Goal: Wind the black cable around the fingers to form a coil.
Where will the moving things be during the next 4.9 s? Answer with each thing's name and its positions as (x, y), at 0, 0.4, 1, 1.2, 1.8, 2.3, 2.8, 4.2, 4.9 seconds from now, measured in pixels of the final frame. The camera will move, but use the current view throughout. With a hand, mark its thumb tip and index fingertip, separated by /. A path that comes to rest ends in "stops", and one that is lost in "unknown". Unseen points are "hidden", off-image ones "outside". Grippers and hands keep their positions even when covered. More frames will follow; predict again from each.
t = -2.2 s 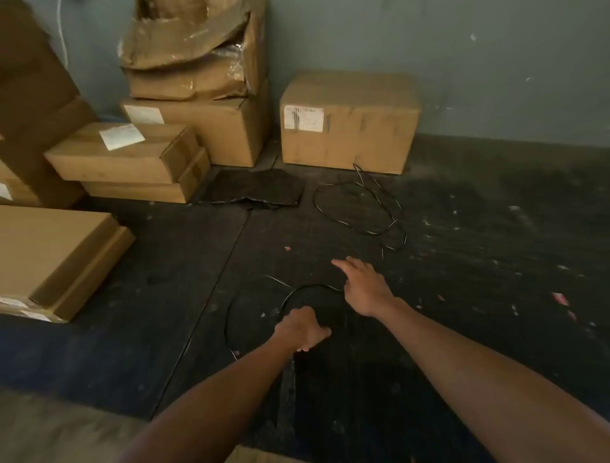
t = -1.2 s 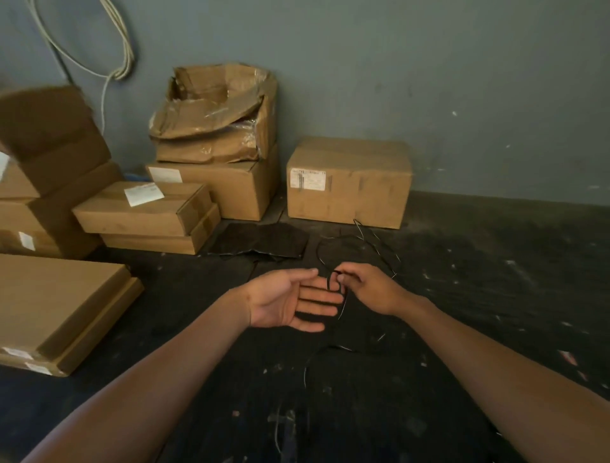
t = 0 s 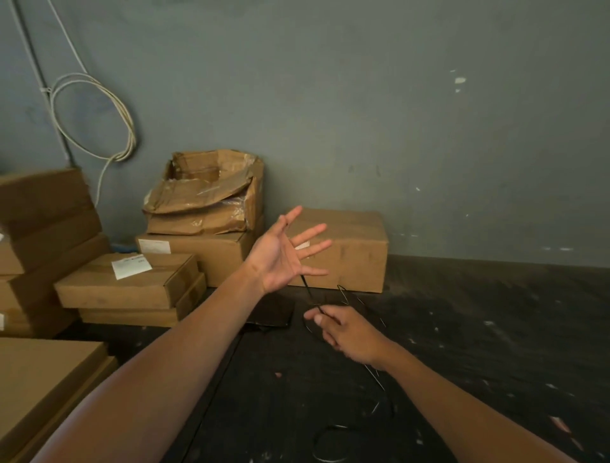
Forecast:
black cable: (315, 304) (299, 303) (323, 270) (327, 278) (324, 297) (298, 256) (267, 257) (276, 233) (302, 286)
left hand: (286, 215)/(305, 208) (254, 205)/(263, 201) (314, 284)/(339, 286) (325, 290)/(358, 292) (333, 262)/(380, 281) (295, 193)/(324, 184) (266, 219)/(287, 214) (259, 186)/(276, 178) (315, 251)/(340, 252)
right hand: (316, 313)/(304, 314) (314, 324)/(301, 328) (348, 234)/(344, 242) (350, 230)/(347, 235) (343, 270)/(336, 281) (310, 318)/(293, 300) (308, 303)/(299, 313) (299, 324)/(284, 305) (337, 236)/(340, 237)

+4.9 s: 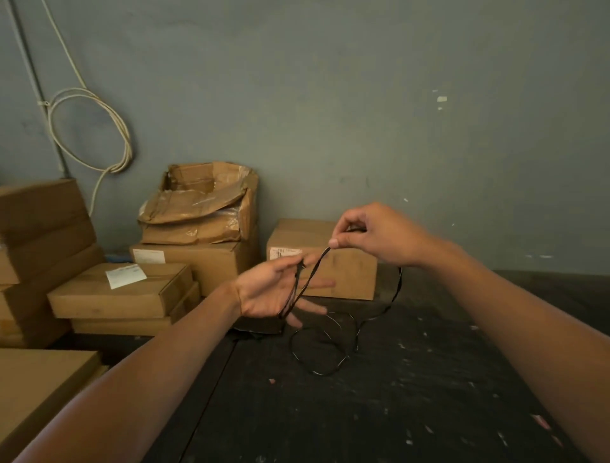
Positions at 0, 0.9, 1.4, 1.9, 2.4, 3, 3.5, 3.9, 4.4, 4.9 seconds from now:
black cable: (295, 289) (302, 233) (264, 238) (303, 298) (319, 298) (281, 229) (285, 259) (317, 320) (312, 269) (280, 226)
left hand: (307, 257)/(330, 258) (305, 186)/(340, 174) (253, 202)/(271, 195) (315, 272)/(340, 276) (337, 263)/(377, 272) (269, 191)/(293, 183) (285, 229)/(307, 225) (331, 294)/(356, 306) (322, 232)/(359, 235) (275, 187)/(304, 178)
right hand: (327, 242)/(330, 243) (313, 289)/(301, 300) (303, 304)/(291, 308) (331, 248)/(336, 251) (342, 260)/(340, 270) (300, 299)/(284, 300) (311, 277)/(307, 288) (340, 265)/(343, 264) (338, 291)/(331, 298) (314, 307)/(302, 319)

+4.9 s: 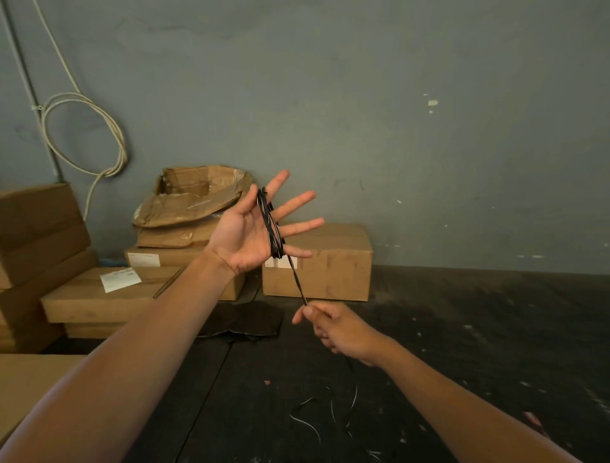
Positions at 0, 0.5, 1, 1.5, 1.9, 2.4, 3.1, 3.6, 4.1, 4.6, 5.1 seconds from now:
black cable: (272, 227) (265, 254) (306, 318) (307, 273) (281, 207) (270, 254) (304, 314) (283, 231) (246, 186) (245, 248) (294, 303)
left hand: (266, 189)/(295, 180) (260, 220)/(283, 218) (324, 290)/(352, 306) (324, 235)/(367, 235) (265, 175)/(294, 163) (265, 220)/(290, 219) (323, 282)/(353, 301) (299, 194)/(344, 189) (230, 154)/(262, 143) (243, 216)/(267, 218) (306, 271)/(333, 285)
right hand: (306, 306)/(294, 318) (301, 300)/(299, 319) (336, 265)/(341, 266) (332, 257)/(327, 268) (308, 292)/(294, 300) (312, 271)/(306, 285) (327, 259)/(336, 255) (318, 257)/(309, 268) (292, 308)/(274, 323) (289, 285)/(286, 307) (315, 241)/(315, 245)

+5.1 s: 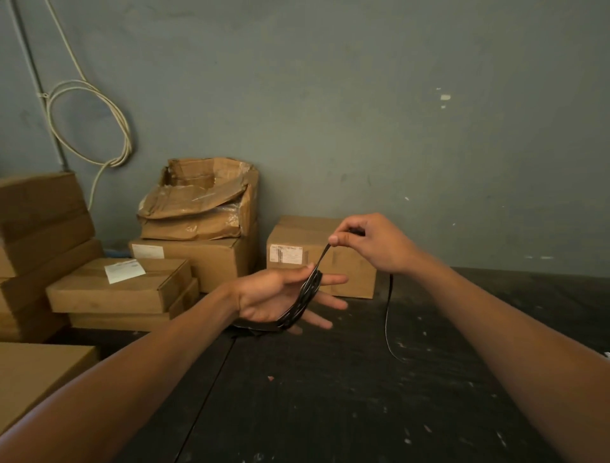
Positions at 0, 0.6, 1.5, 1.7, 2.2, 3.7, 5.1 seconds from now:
black cable: (303, 301) (311, 241) (318, 268) (334, 285) (339, 268) (330, 302) (342, 296)
left hand: (316, 269)/(343, 284) (319, 202)/(357, 206) (322, 233)/(351, 247) (345, 250)/(371, 264) (356, 228)/(397, 238) (350, 265)/(365, 304) (342, 263)/(341, 269)
right hand: (326, 238)/(327, 242) (328, 282)/(320, 295) (327, 235)/(332, 257) (342, 225)/(348, 240) (368, 231)/(363, 241) (344, 280)/(352, 274) (350, 276)/(353, 273)

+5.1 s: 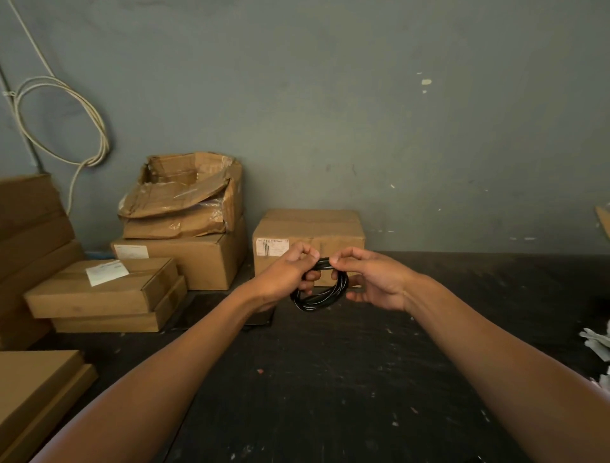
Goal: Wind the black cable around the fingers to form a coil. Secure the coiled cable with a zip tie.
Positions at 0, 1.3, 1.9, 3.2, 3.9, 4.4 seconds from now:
black cable: (319, 286) (315, 314) (333, 380) (327, 391) (335, 373) (332, 371)
black tie strap with metal buckle: hidden outside outside (377, 387) (334, 344) (329, 344)
left hand: (319, 253)/(319, 259) (313, 291)/(319, 300) (331, 354)/(336, 367) (322, 363)/(330, 373) (323, 343)/(335, 352) (327, 331)/(331, 349)
right hand: (327, 265)/(330, 263) (363, 291)/(360, 290) outside/(469, 446) (376, 385)/(377, 372) (337, 350)/(337, 334) (338, 343)/(334, 335)

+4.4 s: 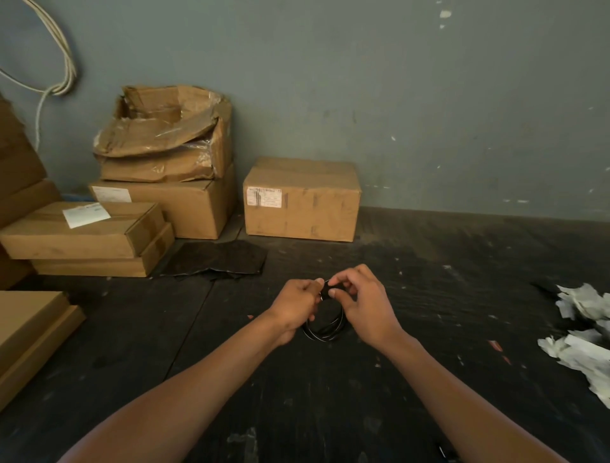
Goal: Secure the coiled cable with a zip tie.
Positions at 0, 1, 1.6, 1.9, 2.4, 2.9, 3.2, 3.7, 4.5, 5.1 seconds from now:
black cable: (324, 318) (322, 306) (332, 279) (337, 283) (337, 288) (322, 305) (321, 320) (327, 322) (342, 339) (345, 334)
black tie strap with metal buckle: (327, 290) (335, 287) (314, 276) (315, 263) (320, 271) (315, 281) (318, 284) (332, 290) (348, 305) (352, 304)
left hand: (321, 280)/(325, 297) (317, 272)/(324, 276) (318, 268)/(321, 265) (322, 274)/(326, 274) (321, 276)/(323, 277) (315, 282)/(315, 288) (316, 282)/(319, 289) (329, 288)/(339, 294) (339, 307)/(350, 307) (337, 300)/(345, 301)
right hand: (332, 291)/(328, 284) (333, 290)/(335, 278) (319, 294)/(316, 298) (321, 284)/(312, 283) (323, 295)/(318, 286) (324, 300)/(327, 293) (325, 306)/(322, 285) (342, 293)/(334, 283) (347, 296)/(345, 281) (350, 294)/(346, 300)

